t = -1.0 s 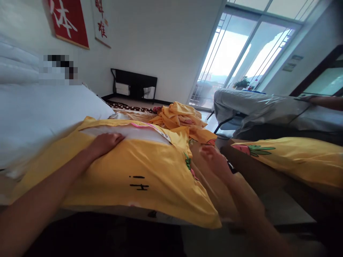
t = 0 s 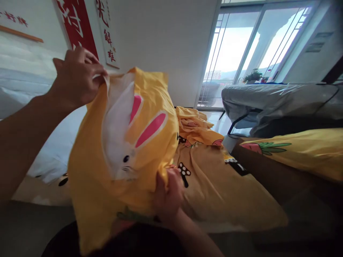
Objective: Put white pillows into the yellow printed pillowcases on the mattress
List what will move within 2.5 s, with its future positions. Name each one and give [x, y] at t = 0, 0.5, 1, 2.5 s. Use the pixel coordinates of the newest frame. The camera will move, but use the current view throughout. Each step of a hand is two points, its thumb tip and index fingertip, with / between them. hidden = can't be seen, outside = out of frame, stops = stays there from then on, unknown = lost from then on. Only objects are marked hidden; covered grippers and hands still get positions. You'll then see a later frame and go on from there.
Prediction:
yellow rabbit-print pillowcase: [134, 157] [141, 166] [120, 152] [128, 147]
white pillow: [115, 132] [144, 161] [139, 181] [127, 161]
left hand: [105, 75]/[106, 74] [147, 147]/[149, 149] [150, 153]/[155, 154] [183, 142]/[182, 140]
right hand: [159, 176]/[156, 180] [95, 221]/[71, 215] [178, 154]/[181, 136] [186, 124]/[181, 122]

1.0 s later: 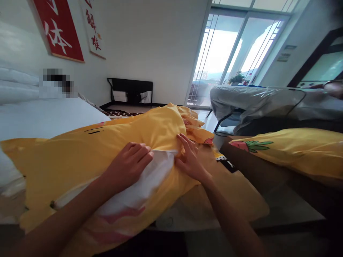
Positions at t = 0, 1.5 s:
yellow rabbit-print pillowcase: [110, 157] [119, 149]
white pillow: [134, 189] [118, 165]
left hand: [147, 157]/[152, 157] [179, 142]/[178, 140]
right hand: [175, 155]/[177, 136] [183, 123]/[178, 121]

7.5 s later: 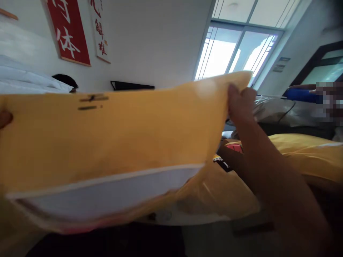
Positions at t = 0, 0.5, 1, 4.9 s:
yellow rabbit-print pillowcase: hidden [116, 142] [126, 160] [130, 142]
white pillow: hidden [118, 175] [127, 140] [126, 166]

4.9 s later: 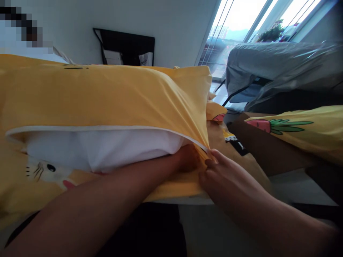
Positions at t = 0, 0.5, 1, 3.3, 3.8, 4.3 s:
yellow rabbit-print pillowcase: [113, 118] [108, 120] [108, 121] [108, 121] [110, 121] [112, 140]
white pillow: [113, 148] [111, 149] [110, 149] [111, 151] [115, 150] [110, 123]
right hand: [200, 179]/[207, 186] [200, 172]/[206, 179] [207, 171]/[210, 179] [207, 176]/[208, 184] [204, 171]/[207, 182] [200, 145]/[199, 135]

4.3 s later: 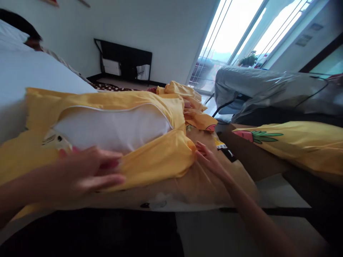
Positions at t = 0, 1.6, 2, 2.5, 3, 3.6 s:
yellow rabbit-print pillowcase: [113, 146] [115, 162] [116, 163] [115, 171] [124, 160] [118, 171]
white pillow: [113, 130] [122, 125] [120, 125] [124, 130] [129, 122] [121, 141]
right hand: [196, 153]/[195, 144] [207, 150]/[208, 155] [179, 127]/[176, 120] [201, 129]/[193, 116] [200, 126]/[194, 107] [184, 147]/[173, 129]

